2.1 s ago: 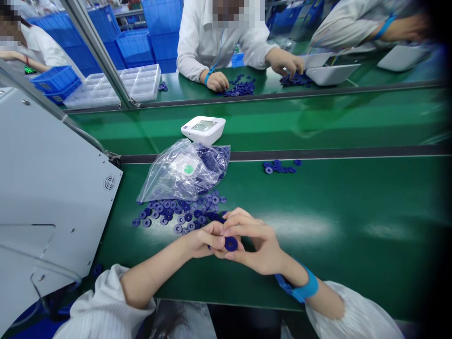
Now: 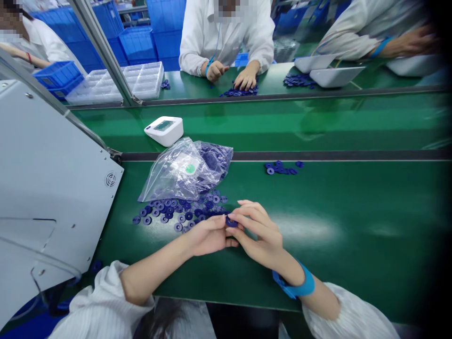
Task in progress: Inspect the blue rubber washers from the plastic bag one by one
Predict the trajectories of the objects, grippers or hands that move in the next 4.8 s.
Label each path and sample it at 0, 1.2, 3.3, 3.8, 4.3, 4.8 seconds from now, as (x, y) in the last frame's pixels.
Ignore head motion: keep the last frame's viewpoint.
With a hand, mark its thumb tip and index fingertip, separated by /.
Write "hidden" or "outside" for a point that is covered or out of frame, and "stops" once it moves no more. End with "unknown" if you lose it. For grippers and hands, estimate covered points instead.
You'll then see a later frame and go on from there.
left hand: (226, 218)/(237, 222) (227, 230)/(237, 235) (243, 257)/(246, 236) (244, 259)/(248, 238) (215, 213)/(221, 205) (181, 162)/(175, 155)
right hand: (230, 225)/(226, 218) (227, 234)/(223, 221) unknown

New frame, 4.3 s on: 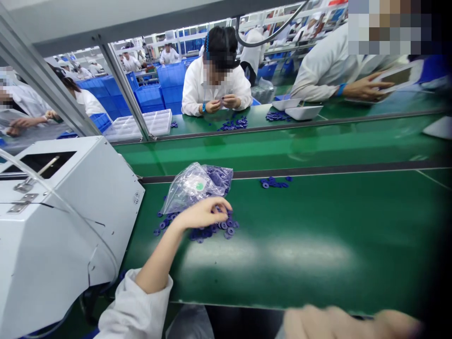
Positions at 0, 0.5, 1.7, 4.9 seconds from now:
clear plastic bag of blue washers: (199, 186) (203, 188) (222, 161) (229, 169)
pile of blue rubber washers: (201, 227) (201, 227) (201, 227) (188, 219)
left hand: (225, 217)/(229, 211) (195, 180)/(190, 176) (274, 210)/(280, 208) (179, 206)/(163, 192)

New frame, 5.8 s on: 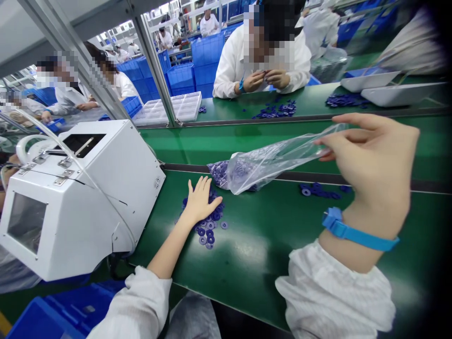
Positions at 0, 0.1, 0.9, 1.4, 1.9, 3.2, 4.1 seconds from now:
clear plastic bag of blue washers: (260, 166) (260, 167) (261, 168) (262, 170) (260, 171) (233, 177) (234, 180)
pile of blue rubber washers: (208, 217) (203, 216) (196, 209) (192, 201) (187, 207) (200, 200) (200, 200)
left hand: (221, 197)/(213, 180) (224, 196)/(212, 181) (231, 239)/(237, 226) (211, 217)/(216, 209) (216, 189)/(213, 180) (249, 188)/(258, 186) (258, 185)/(257, 170)
right hand: (325, 143)/(324, 121) (326, 144)/(324, 122) (326, 147)/(321, 126) (324, 147)/(320, 127) (323, 147)/(319, 128) (274, 204)/(243, 177) (240, 216)/(226, 211)

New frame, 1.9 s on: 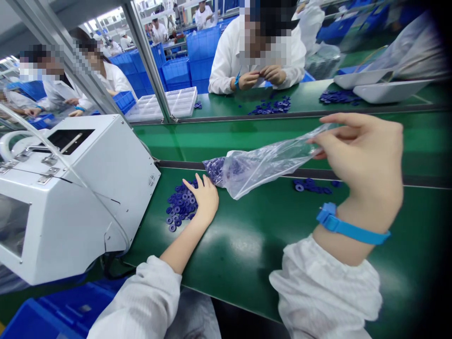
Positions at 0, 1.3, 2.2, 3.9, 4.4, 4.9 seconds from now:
clear plastic bag of blue washers: (254, 167) (228, 173) (229, 176) (239, 181) (242, 175) (241, 173)
pile of blue rubber washers: (182, 204) (192, 197) stops
left hand: (212, 186)/(209, 176) (243, 183)/(252, 182) (253, 181)/(252, 166) (234, 150)/(240, 153) unknown
right hand: (317, 142)/(313, 122) (268, 199)/(237, 173) (234, 212)/(221, 207) (281, 169)/(264, 174) (285, 161)/(268, 168) (283, 159)/(276, 172)

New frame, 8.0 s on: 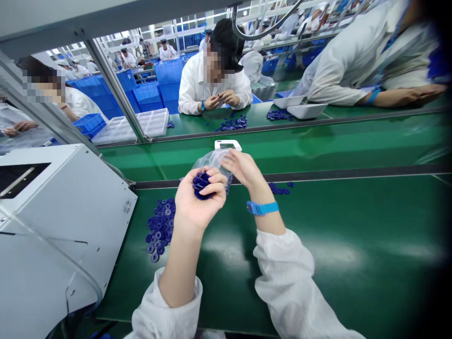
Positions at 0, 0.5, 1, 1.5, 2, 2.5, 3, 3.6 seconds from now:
clear plastic bag of blue washers: (213, 169) (212, 175) (211, 180) stops
bunch of blue rubber washers: (202, 185) (189, 182) (232, 208) (233, 239) (229, 237) (230, 246) (230, 255) (228, 255)
blue rubber washer: hidden hidden hidden hidden hidden (244, 232) (246, 246) (243, 241)
left hand: (208, 170)/(204, 171) (191, 168)/(187, 169) (235, 193)/(235, 193) (234, 226)/(240, 226) (230, 224)/(239, 222) (241, 228)/(243, 242) (242, 244)/(250, 258) (239, 242)/(251, 249)

